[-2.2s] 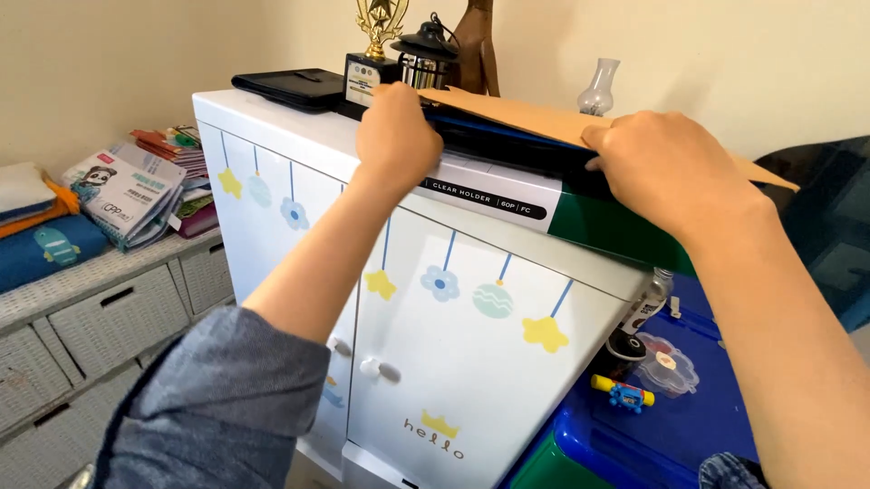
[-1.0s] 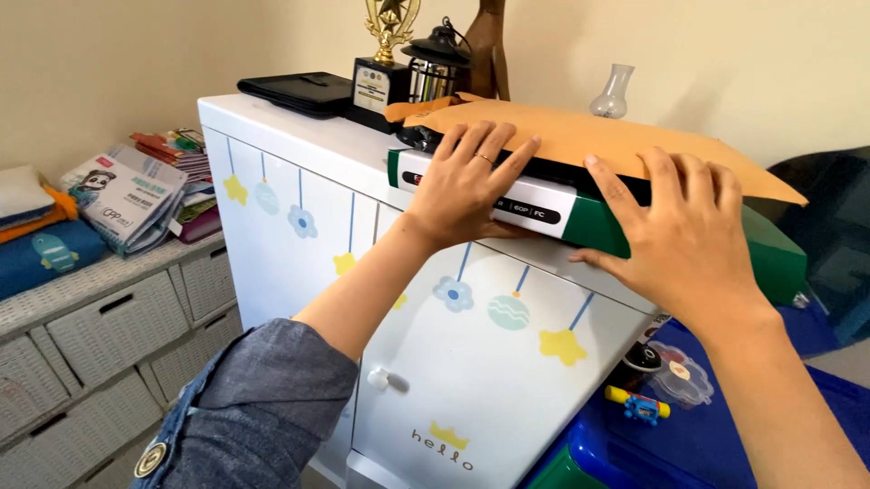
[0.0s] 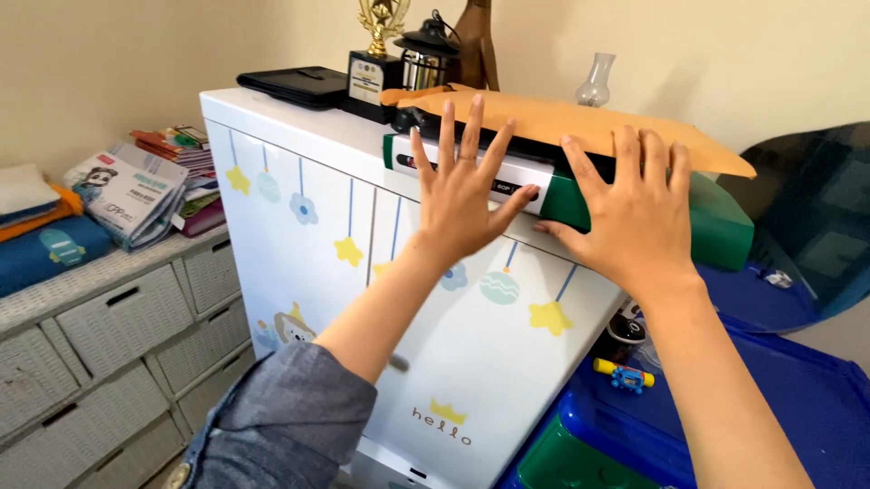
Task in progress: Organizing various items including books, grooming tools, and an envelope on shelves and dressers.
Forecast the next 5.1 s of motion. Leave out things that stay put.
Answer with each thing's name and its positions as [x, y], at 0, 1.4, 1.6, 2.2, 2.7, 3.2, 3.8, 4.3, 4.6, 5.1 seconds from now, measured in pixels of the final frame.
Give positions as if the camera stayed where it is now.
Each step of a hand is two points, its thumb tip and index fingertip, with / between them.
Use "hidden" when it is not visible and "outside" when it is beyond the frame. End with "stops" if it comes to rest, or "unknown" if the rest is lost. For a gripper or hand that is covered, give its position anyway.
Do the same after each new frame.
tan paper envelope: [564, 125] [474, 109] [474, 109] hidden hidden hidden hidden hidden hidden hidden
green binder with white spine label: [557, 197] [550, 180] [550, 180] hidden hidden hidden hidden hidden hidden hidden
left hand: [535, 189]/[509, 119] [436, 305]/[457, 278] [404, 333]/[424, 291] outside/[69, 426] outside outside unknown
right hand: [545, 227]/[568, 142] [466, 301]/[487, 261] [424, 326]/[421, 285] outside outside outside unknown

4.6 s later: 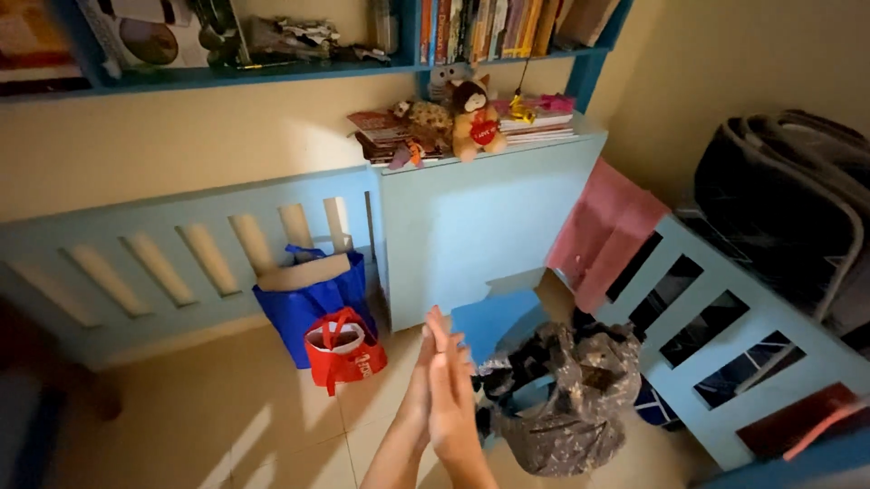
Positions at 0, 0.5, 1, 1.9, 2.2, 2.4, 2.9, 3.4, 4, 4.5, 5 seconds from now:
left hand: [423, 331]/[440, 322] [418, 232]/[435, 221] [425, 220]/[425, 218] [528, 325]/[536, 319] [592, 357]/[607, 341] [644, 373]/[654, 358] [761, 397]/[743, 362] [836, 455]/[840, 454] outside outside outside
right hand: [441, 355]/[430, 319] [432, 230]/[439, 208] [438, 205]/[429, 205] [546, 322]/[548, 308] [610, 356]/[611, 334] [673, 381]/[674, 352] [830, 458]/[775, 415] outside outside outside outside

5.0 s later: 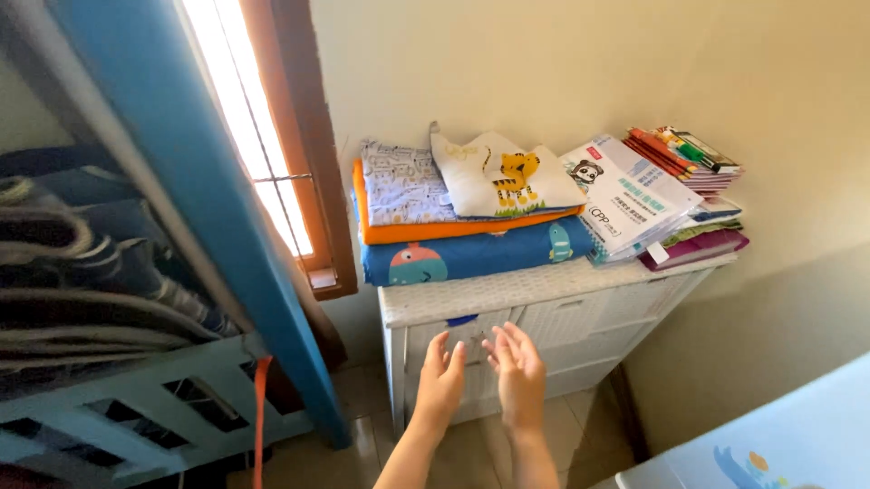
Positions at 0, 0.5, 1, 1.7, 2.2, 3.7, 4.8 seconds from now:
white crown-shaped tiger pillow: [506, 177] [506, 177] [535, 159] [623, 137] [677, 150] [603, 120] [603, 120]
white cat-print cloth: [405, 186] [405, 186] [405, 186] [405, 186] [405, 186] [421, 216] [408, 210]
left hand: [461, 346]/[448, 333] [472, 233]/[463, 230] [477, 198]/[460, 207] [552, 190]/[543, 188] [605, 185]/[591, 177] [491, 222]/[476, 210] [404, 231]/[375, 245]
right hand: [504, 338]/[505, 324] [538, 226]/[530, 226] [529, 192]/[525, 193] [591, 194]/[591, 191] [660, 216]/[684, 223] [491, 190]/[499, 182] [447, 209]/[465, 199]

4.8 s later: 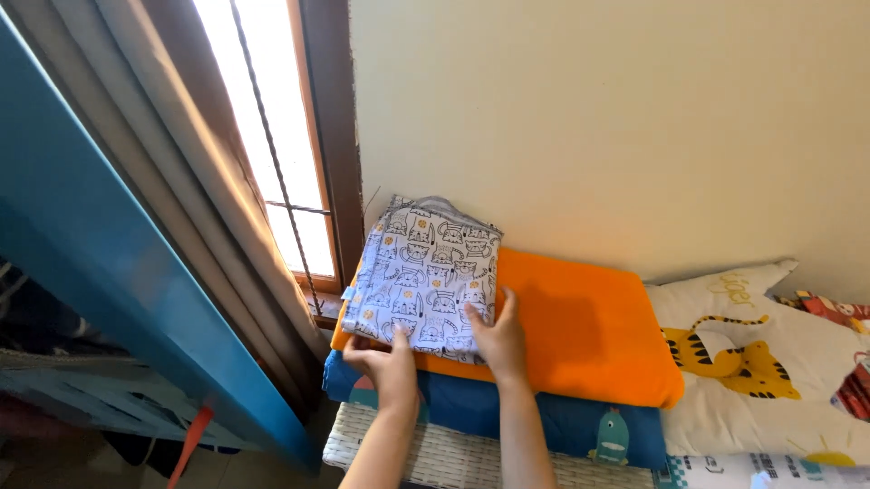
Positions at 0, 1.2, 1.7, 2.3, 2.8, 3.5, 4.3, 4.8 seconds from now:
white cat-print cloth: [426, 278] [464, 272] [461, 273] [449, 284] [452, 284] [505, 313] [471, 336] [473, 334]
left hand: [400, 325]/[359, 333] [410, 282]/[407, 263] [405, 248]/[397, 248] [477, 339]/[465, 275] [445, 317]/[461, 291] [440, 274]/[424, 256] [445, 313]/[403, 294] [433, 316]/[428, 318]
right hand: [467, 305]/[500, 290] [505, 281]/[503, 304] [508, 276]/[513, 287] [497, 287]/[492, 297] [468, 341]/[499, 292] [573, 291]/[583, 290] [447, 326]/[460, 294] [513, 330]/[542, 308]

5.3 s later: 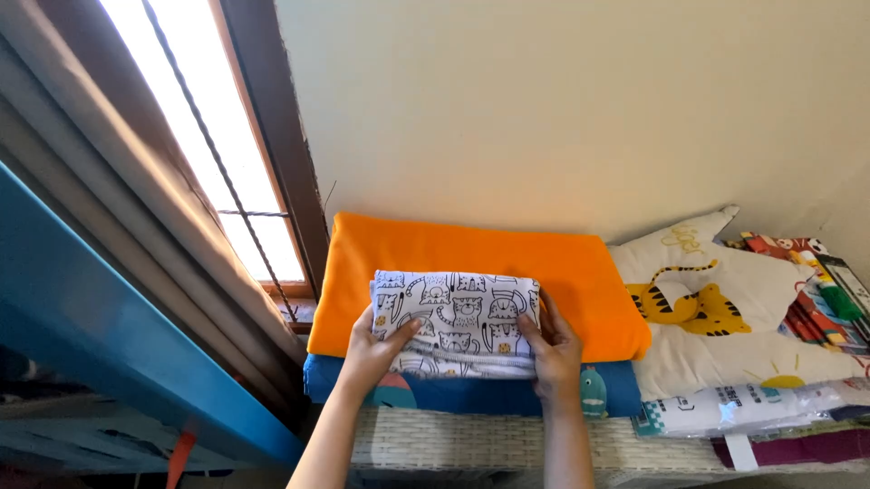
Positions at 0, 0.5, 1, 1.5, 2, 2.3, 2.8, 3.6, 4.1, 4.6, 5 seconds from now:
white cat-print cloth: [454, 323] [454, 331] [448, 348] [424, 325] [407, 239] [399, 247] [392, 254] [438, 187] stops
left hand: [417, 323]/[409, 304] [406, 335]/[396, 311] [417, 343]/[413, 338] [376, 318]/[381, 315] [361, 262]/[381, 249] [388, 277]/[382, 267] [386, 307]/[389, 304] [476, 399]/[466, 355] [471, 405]/[485, 357] [465, 393]/[483, 344] [475, 414]/[488, 350]
right hand: [519, 317]/[537, 288] [541, 321]/[562, 280] [513, 330]/[522, 313] [548, 322]/[548, 330] [569, 330]/[560, 342] [569, 333]/[563, 352] [559, 332]/[559, 349] [510, 373]/[530, 344] [532, 401]/[553, 370] [589, 423]/[568, 366] [632, 413]/[634, 363]

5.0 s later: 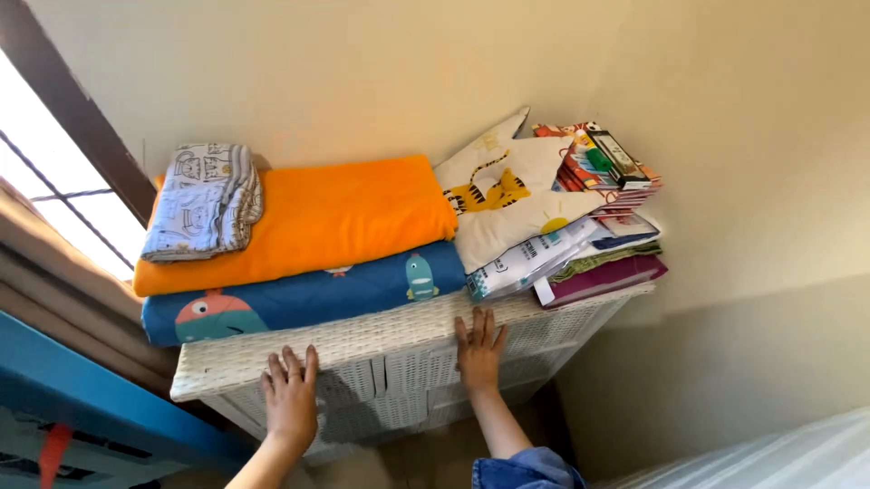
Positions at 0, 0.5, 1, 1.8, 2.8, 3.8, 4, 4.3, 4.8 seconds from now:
left hand: [315, 412]/[311, 349] [355, 381]/[310, 347] [353, 396]/[310, 359] [356, 397]/[319, 356] [351, 413]/[320, 361] [337, 417]/[306, 374] [327, 408]/[334, 400] [276, 466]/[306, 429] outside/[313, 448]
right hand: [473, 359]/[459, 314] [448, 342]/[462, 320] [444, 358]/[462, 321] [436, 401]/[471, 330] [436, 420]/[473, 344] [395, 399]/[437, 341] [330, 409]/[350, 378] [296, 437]/[300, 401] [338, 409]/[325, 394]

